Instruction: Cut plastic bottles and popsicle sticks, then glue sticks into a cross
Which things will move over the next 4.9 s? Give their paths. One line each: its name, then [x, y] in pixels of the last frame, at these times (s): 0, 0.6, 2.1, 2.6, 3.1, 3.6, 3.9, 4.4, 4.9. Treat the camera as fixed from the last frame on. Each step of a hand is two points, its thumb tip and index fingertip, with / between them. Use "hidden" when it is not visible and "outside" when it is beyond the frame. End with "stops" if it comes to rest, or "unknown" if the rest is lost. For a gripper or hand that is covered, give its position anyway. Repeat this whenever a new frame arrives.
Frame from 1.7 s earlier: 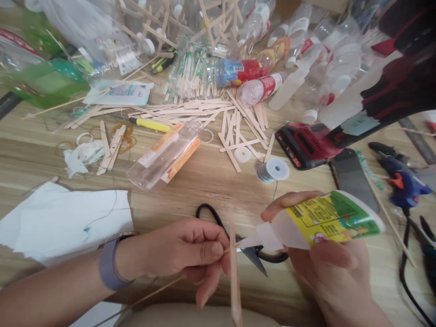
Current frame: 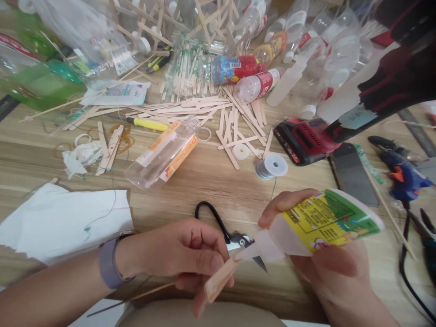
glue bottle with yellow-green label: [312, 225] [327, 228] [314, 224] [315, 229] stops
popsicle stick on a thin skewer: [222, 276] [236, 263] [221, 260] [222, 259] [223, 256] [221, 262] [219, 261] [222, 252] [222, 250]
left hand: [235, 257]/[225, 283] [231, 246]/[225, 264] [235, 248]/[224, 284] [239, 254]/[222, 284] [240, 257]/[219, 282] [240, 266]/[218, 287] [243, 263]/[220, 286] [234, 253]/[216, 281] [233, 249]/[214, 277]
right hand: [356, 273]/[283, 207] [380, 292]/[295, 210] [344, 266]/[285, 206] [340, 274]/[288, 210] [340, 275]/[288, 211] [347, 275]/[285, 210] [344, 271]/[286, 210] [354, 276]/[287, 208] [354, 277]/[288, 208]

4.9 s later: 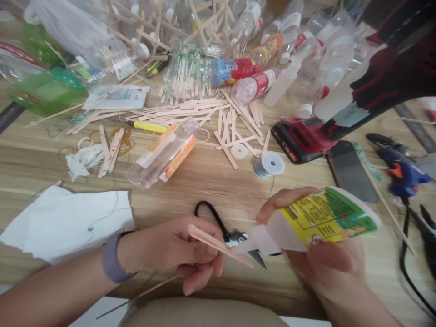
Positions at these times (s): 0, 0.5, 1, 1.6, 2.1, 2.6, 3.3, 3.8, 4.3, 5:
popsicle stick on a thin skewer: [219, 246] [221, 245] [223, 259] [234, 260] [234, 263] [227, 269] [224, 272] [234, 262] stops
left hand: [229, 244]/[213, 272] [228, 244]/[214, 272] [229, 246]/[217, 263] [231, 245]/[224, 262] [229, 244]/[222, 266] [230, 244]/[220, 267] [231, 253]/[216, 268] [228, 245]/[222, 264] [229, 245]/[224, 263] [232, 247]/[224, 265]
right hand: [339, 265]/[282, 203] [344, 269]/[283, 206] [342, 273]/[284, 204] [338, 272]/[281, 206] [338, 269]/[285, 205] [332, 262]/[280, 204] [336, 269]/[278, 204] [347, 267]/[283, 203] [344, 274]/[280, 205] [335, 270]/[279, 206]

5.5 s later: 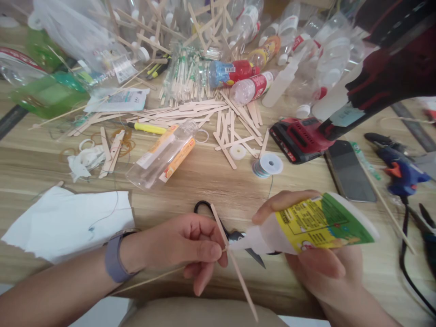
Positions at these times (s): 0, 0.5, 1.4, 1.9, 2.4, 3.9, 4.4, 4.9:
glue bottle with yellow-green label: [307, 225] [302, 222] [303, 202] [329, 189] [302, 181] [310, 179] stops
popsicle stick on a thin skewer: [233, 260] [233, 261] [230, 244] [229, 235] [229, 238] [223, 229] [227, 221] [227, 217]
plain popsicle stick: [225, 151] [225, 151] [225, 151] [225, 151] [225, 151] hidden [224, 183] [223, 193]
left hand: [229, 248]/[222, 264] [231, 247]/[223, 265] [223, 230]/[217, 247] [223, 230]/[215, 242] [224, 234]/[214, 245] [215, 224]/[212, 238] [220, 212]/[218, 230] [215, 207]/[216, 227]
right hand: [319, 269]/[277, 211] [312, 258]/[274, 210] [325, 200]/[274, 185] [338, 184]/[324, 180] [308, 175]/[297, 178] [220, 154]/[223, 152] [237, 196]/[226, 200] [229, 209]/[219, 214]

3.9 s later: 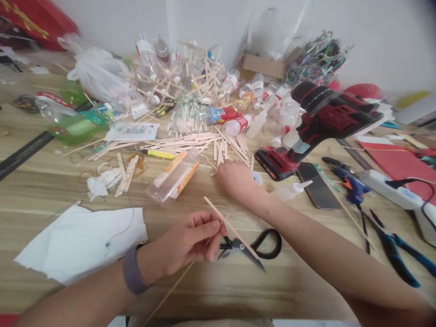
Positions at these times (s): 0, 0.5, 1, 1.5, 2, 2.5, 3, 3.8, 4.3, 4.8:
popsicle stick on a thin skewer: [230, 227] [232, 224] [231, 223] [231, 224] [232, 227] [234, 234] [233, 238] [234, 238] [233, 240] [231, 241]
plain popsicle stick: hidden [228, 192] [228, 202] [226, 204] [225, 207] [228, 211] stops
right hand: [218, 174]/[221, 173] [237, 204]/[228, 210] [231, 216]/[224, 222] [233, 218]/[227, 222] [235, 219]/[225, 222] [243, 231]/[224, 214] [239, 237]/[222, 214] [239, 237]/[223, 222] [238, 234]/[220, 220] [232, 231]/[221, 210]

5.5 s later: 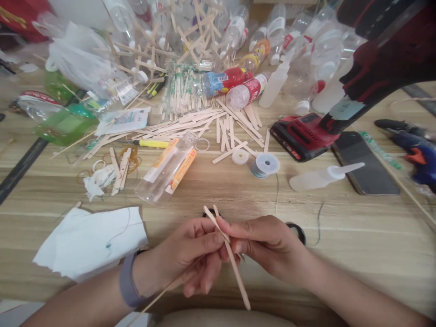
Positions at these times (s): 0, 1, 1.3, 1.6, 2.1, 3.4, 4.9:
popsicle stick on a thin skewer: [233, 258] [234, 263] [237, 269] [237, 266] [236, 269] [221, 231] [229, 262]
plain popsicle stick: [223, 233] [222, 241] [228, 252] [227, 249] [225, 249] [223, 249] [219, 241]
left hand: [226, 232]/[230, 259] [228, 237]/[227, 266] [231, 245]/[229, 277] [230, 241]/[231, 272] [230, 246]/[230, 268] [226, 237]/[226, 259] [227, 244]/[227, 266]
right hand: [232, 250]/[217, 223] [239, 254]/[208, 244] [243, 258]/[221, 224] [241, 259]/[215, 238] [235, 254]/[218, 260] [261, 293]/[221, 225] [233, 258]/[223, 260]

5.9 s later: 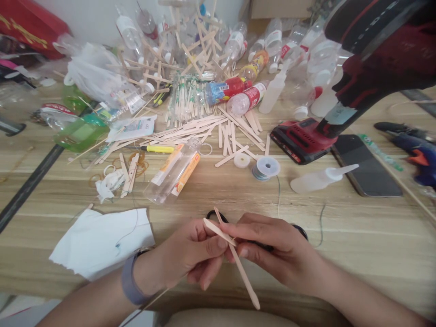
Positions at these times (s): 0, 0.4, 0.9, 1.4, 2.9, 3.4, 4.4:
popsicle stick on a thin skewer: [236, 256] [237, 260] [237, 258] [229, 245] [237, 257] [236, 261] [237, 262]
plain popsicle stick: [224, 235] [225, 241] [223, 237] [222, 253] [222, 237] [225, 243] [223, 242]
left hand: [232, 238]/[231, 263] [237, 243]/[237, 263] [232, 240]/[230, 263] [225, 239]/[226, 262] [229, 235]/[229, 249] [231, 241]/[229, 259] [233, 239]/[232, 258]
right hand: [239, 251]/[214, 227] [235, 254]/[220, 241] [237, 254]/[219, 220] [245, 219]/[230, 206] [242, 242]/[236, 245] [240, 249]/[239, 258] [239, 248]/[237, 254]

